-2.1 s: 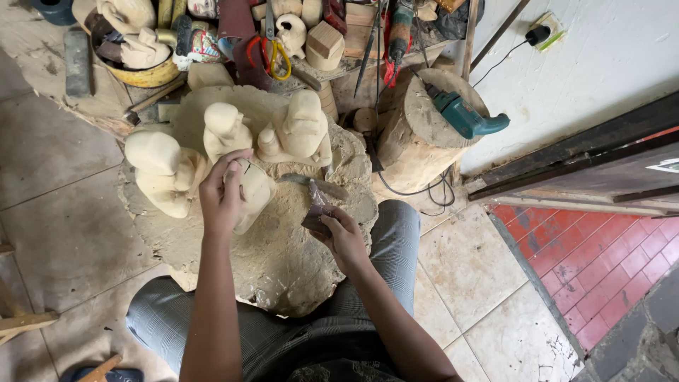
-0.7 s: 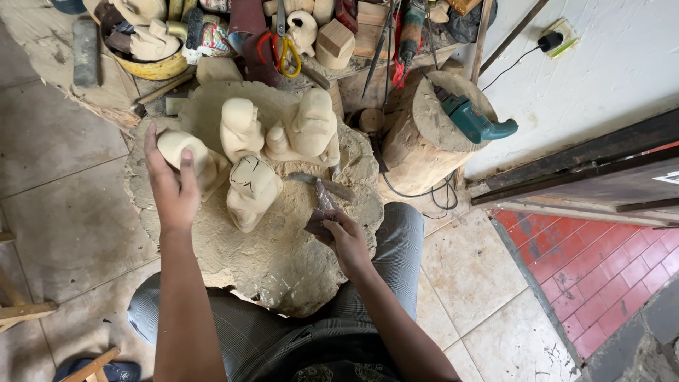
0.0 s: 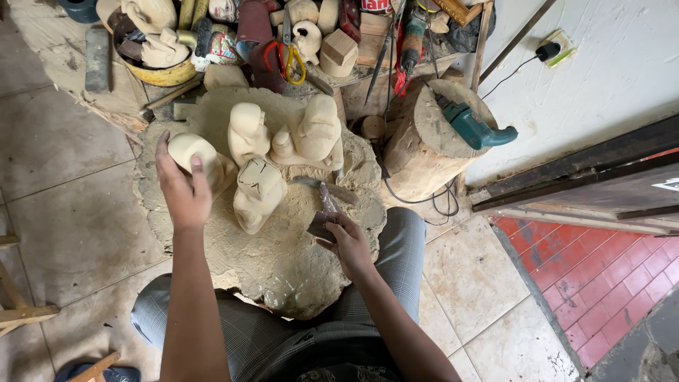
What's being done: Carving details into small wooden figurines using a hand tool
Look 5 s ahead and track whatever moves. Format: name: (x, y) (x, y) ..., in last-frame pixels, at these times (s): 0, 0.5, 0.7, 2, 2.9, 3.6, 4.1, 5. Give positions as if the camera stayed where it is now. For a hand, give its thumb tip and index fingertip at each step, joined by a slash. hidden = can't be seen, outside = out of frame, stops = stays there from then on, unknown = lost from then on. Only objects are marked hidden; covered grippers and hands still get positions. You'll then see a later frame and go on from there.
pale wooden figurine with black pen marks on its head: (259, 194) (259, 194) (259, 194) (288, 174) (292, 169) stops
pale wooden figurine with a smooth blank head: (202, 164) (201, 165) (202, 165) (197, 165) (221, 197) (252, 207) (249, 205) (247, 198)
small folded piece of dark brown sandpaper: (323, 225) (321, 227) (317, 226) hidden (332, 177) (310, 191) (257, 171) (253, 166)
left hand: (193, 159)/(166, 134) (192, 163)/(168, 140) (195, 163)/(168, 141) (203, 166)/(163, 143) (241, 181)/(194, 165) (231, 170)/(247, 161) (232, 185)/(245, 187) (236, 187)/(245, 187)
right hand: (328, 226)/(322, 217) (327, 225)/(319, 214) (333, 221)/(326, 200) (278, 173)/(305, 147) (327, 188)/(333, 170) (304, 198)/(307, 197) (254, 181)/(254, 194) (251, 174)/(248, 190)

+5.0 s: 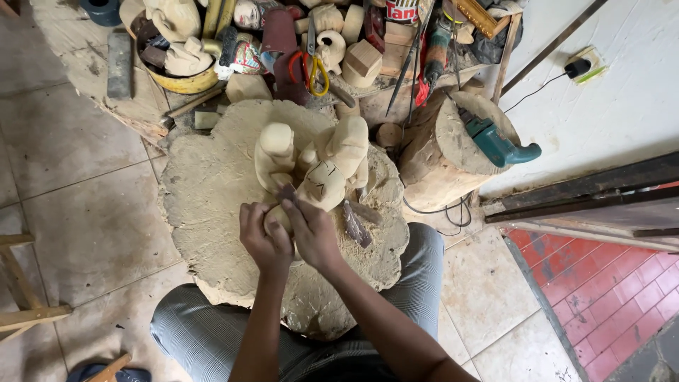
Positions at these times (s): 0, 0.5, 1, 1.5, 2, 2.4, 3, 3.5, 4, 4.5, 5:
pale wooden figurine with black pen marks on its head: (320, 186) (320, 186) (320, 186) (325, 190) (323, 169) (223, 167) (220, 186) stops
pale wooden figurine with a smooth blank head: (280, 227) (281, 228) (288, 234) (292, 242) (292, 242) (292, 242) (292, 242) (298, 236) (316, 222) (315, 217) (313, 217)
small folded piece of dark brown sandpaper: (286, 194) (286, 197) (318, 242) (329, 246) (329, 250) (333, 246) (342, 231) (307, 198) (312, 186) stops
left hand: (270, 215)/(276, 213) (268, 218)/(277, 215) (271, 215)/(278, 211) (346, 198)/(323, 170) (336, 161)/(304, 127) (232, 148)/(174, 127) (237, 173)/(194, 153) (277, 215)/(290, 210) (299, 203)/(310, 202) stops
right hand: (285, 203)/(280, 218) (286, 207)/(280, 220) (319, 255)/(309, 264) (327, 255)/(329, 265) (329, 257)/(331, 269) (332, 254)/(326, 252) (346, 233)/(340, 228) (310, 213)/(307, 210) (317, 192)/(309, 201) (317, 193)/(308, 191) (320, 193)/(308, 183)

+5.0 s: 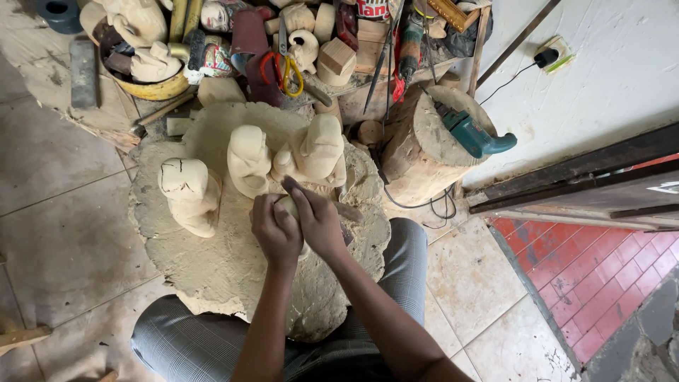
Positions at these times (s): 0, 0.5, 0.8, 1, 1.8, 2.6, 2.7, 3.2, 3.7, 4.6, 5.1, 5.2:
small folded piece of dark brown sandpaper: (289, 185) (293, 189) (299, 195) (297, 194) (291, 189) (294, 188) (286, 182) (292, 184) (288, 182) (302, 204) (298, 190) (307, 206)
right hand: (294, 191)/(282, 181) (297, 196)/(287, 184) (303, 212)/(296, 203) (298, 204)/(292, 189) (294, 203)/(290, 191) (300, 200)/(291, 194) (292, 190)/(284, 192) (297, 192)/(289, 190) (294, 189)/(289, 194) (308, 217)/(303, 204) (302, 204)/(296, 197) (312, 222)/(305, 211)

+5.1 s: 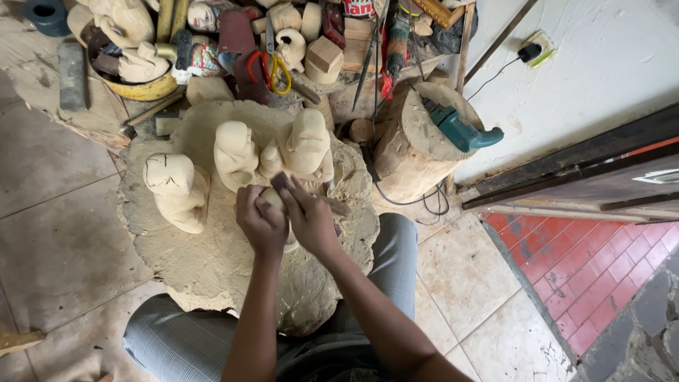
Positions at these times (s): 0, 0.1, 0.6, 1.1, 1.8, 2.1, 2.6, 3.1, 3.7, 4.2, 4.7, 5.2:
pale wooden figurine with a smooth blank head: (275, 208) (275, 210) (272, 217) (276, 226) (273, 216) (268, 214) (257, 197) (257, 197) (258, 199) (274, 220) (276, 212) (277, 209)
small folded piece of dark brown sandpaper: (280, 183) (289, 198) (318, 212) (328, 203) (309, 196) (310, 205) (310, 190) (275, 174) (304, 186) (298, 192) (291, 193) (274, 178)
left hand: (261, 198)/(271, 194) (260, 198)/(271, 196) (263, 188)/(270, 191) (287, 199)/(287, 201) (292, 211)/(263, 192) (265, 201)/(258, 186) (226, 162)/(249, 160) (230, 150)/(251, 163) (235, 161)/(250, 163) (265, 193)/(263, 191) (265, 201)/(270, 193) (273, 201)/(271, 195)
right hand: (285, 196)/(279, 189) (294, 212)/(288, 203) (326, 209)/(317, 209) (332, 206)/(332, 203) (310, 204)/(312, 205) (312, 211)/(316, 209) (315, 196)/(314, 191) (282, 189)/(259, 179) (304, 201)/(297, 185) (293, 198)/(295, 187) (289, 199)/(284, 189) (277, 184)/(270, 178)

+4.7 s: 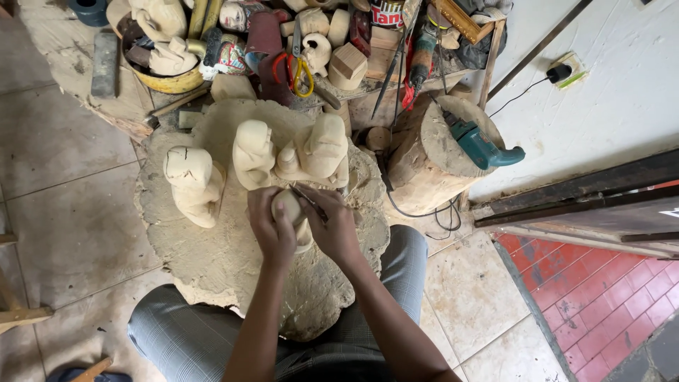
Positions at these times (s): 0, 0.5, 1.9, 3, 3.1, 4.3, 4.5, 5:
small folded piece of dark brown sandpaper: (304, 196) (289, 180) (331, 210) (277, 169) (277, 168) (299, 186) (288, 172) hidden
right hand: (302, 203)/(299, 192) (292, 186)/(286, 179) (342, 225)/(330, 223) (288, 180)/(272, 170) (287, 182)/(272, 171) (307, 202)/(292, 183) (298, 186)/(284, 175) (301, 189)/(288, 176)

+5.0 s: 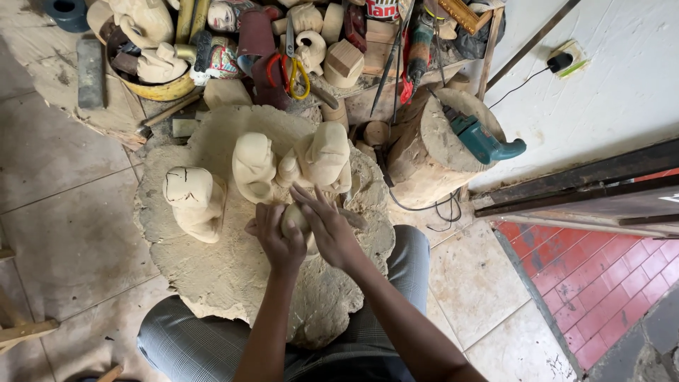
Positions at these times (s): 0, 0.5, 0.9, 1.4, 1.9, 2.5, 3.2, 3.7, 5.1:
small folded piece of dark brown sandpaper: hidden hidden hidden hidden hidden hidden hidden (328, 214) (314, 256)
right hand: (306, 206)/(291, 191) (307, 207)/(290, 189) (313, 218)/(297, 196) (315, 220)/(301, 196) (313, 214)/(297, 196) (314, 217)/(300, 195) (303, 197)/(286, 185) (323, 240)/(315, 212) (339, 236)/(344, 226)

